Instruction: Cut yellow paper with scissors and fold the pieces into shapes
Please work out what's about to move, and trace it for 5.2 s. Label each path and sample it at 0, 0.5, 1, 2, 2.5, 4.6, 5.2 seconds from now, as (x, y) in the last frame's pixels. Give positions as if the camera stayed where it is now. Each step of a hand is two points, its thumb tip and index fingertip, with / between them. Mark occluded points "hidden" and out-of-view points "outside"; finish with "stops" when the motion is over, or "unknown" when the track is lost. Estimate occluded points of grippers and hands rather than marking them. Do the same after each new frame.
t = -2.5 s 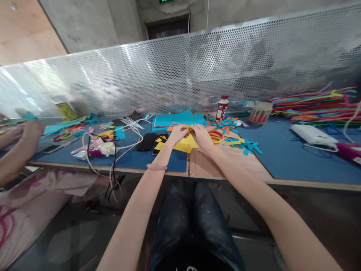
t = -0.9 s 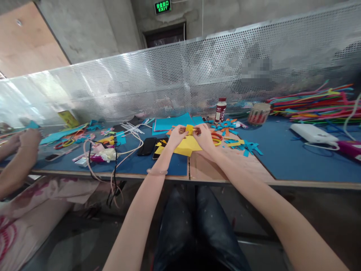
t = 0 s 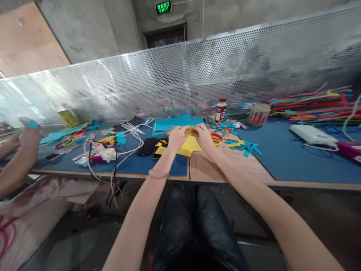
small folded yellow paper: (191, 130) (190, 131) (189, 131) (190, 136) (192, 135) (180, 137) (187, 126)
left hand: (190, 133)/(191, 128) (189, 134)/(192, 130) (188, 132)/(190, 131) (192, 138)/(191, 136) (194, 137)/(194, 137) (186, 131)/(188, 128) (189, 128)/(188, 127)
right hand: (191, 132)/(191, 127) (191, 133)/(190, 128) (189, 133)/(189, 129) (191, 137)/(191, 133) (191, 134)/(191, 132) (182, 147)/(182, 139) (194, 130)/(193, 128)

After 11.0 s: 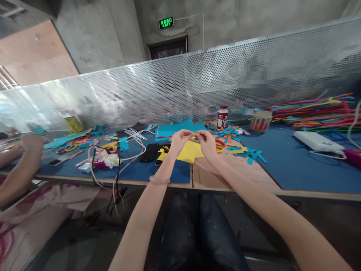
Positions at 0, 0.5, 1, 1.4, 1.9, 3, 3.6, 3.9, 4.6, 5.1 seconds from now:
small folded yellow paper: (193, 135) (194, 136) (194, 136) (193, 137) (195, 137) (195, 135) (196, 145) (196, 144) (198, 148) (199, 148)
left hand: (193, 134)/(193, 134) (193, 134)/(193, 134) (194, 136)/(194, 135) (193, 136)/(193, 136) (194, 137)/(195, 135) (195, 133)/(196, 135) (196, 140)/(197, 148) (193, 140)/(192, 148) (196, 149)/(195, 153) (197, 149)/(196, 156)

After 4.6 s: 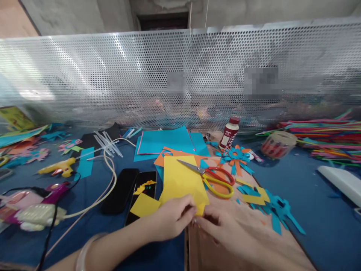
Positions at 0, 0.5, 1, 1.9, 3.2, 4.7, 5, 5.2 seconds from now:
small folded yellow paper: (200, 210) (200, 206) (198, 205) (196, 207) (194, 207) (192, 207) (191, 202) (193, 203)
left hand: (195, 210)/(193, 217) (199, 212)/(194, 220) (196, 208)/(192, 217) (196, 209)/(194, 214) (193, 202)/(193, 215) (194, 200)/(193, 209) (190, 196)/(189, 205) (191, 197)/(191, 205)
right hand: (196, 216)/(204, 231) (201, 206)/(201, 217) (203, 203)/(204, 215) (200, 203)/(197, 210) (204, 210)/(198, 211) (204, 227)/(189, 219) (206, 214)/(200, 208) (202, 205)/(200, 211)

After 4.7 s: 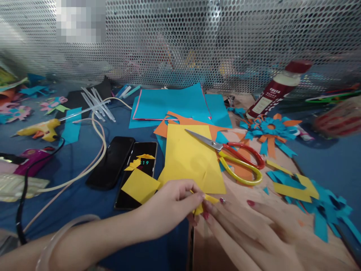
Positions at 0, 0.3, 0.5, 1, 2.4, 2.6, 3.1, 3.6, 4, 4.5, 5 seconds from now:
small folded yellow paper: (205, 201) (204, 195) (206, 195) (208, 199) (215, 235) (214, 224) (211, 205) (209, 207) (210, 205) (207, 200) (210, 202)
left hand: (211, 194)/(206, 205) (204, 187)/(201, 198) (204, 188)/(204, 198) (204, 194)/(205, 206) (211, 227)/(203, 236) (208, 217)/(200, 225) (208, 203)/(199, 210) (209, 203)/(201, 210) (208, 200)/(201, 206) (208, 194)/(202, 201) (210, 195)/(203, 202)
right hand: (219, 227)/(200, 223) (227, 215)/(219, 209) (221, 201)/(217, 208) (211, 205)/(210, 218) (213, 227)/(217, 239) (213, 220)/(214, 231) (233, 187)/(228, 189) (231, 230)/(214, 212) (227, 219)/(216, 211) (221, 215)/(211, 206) (230, 212)/(218, 209)

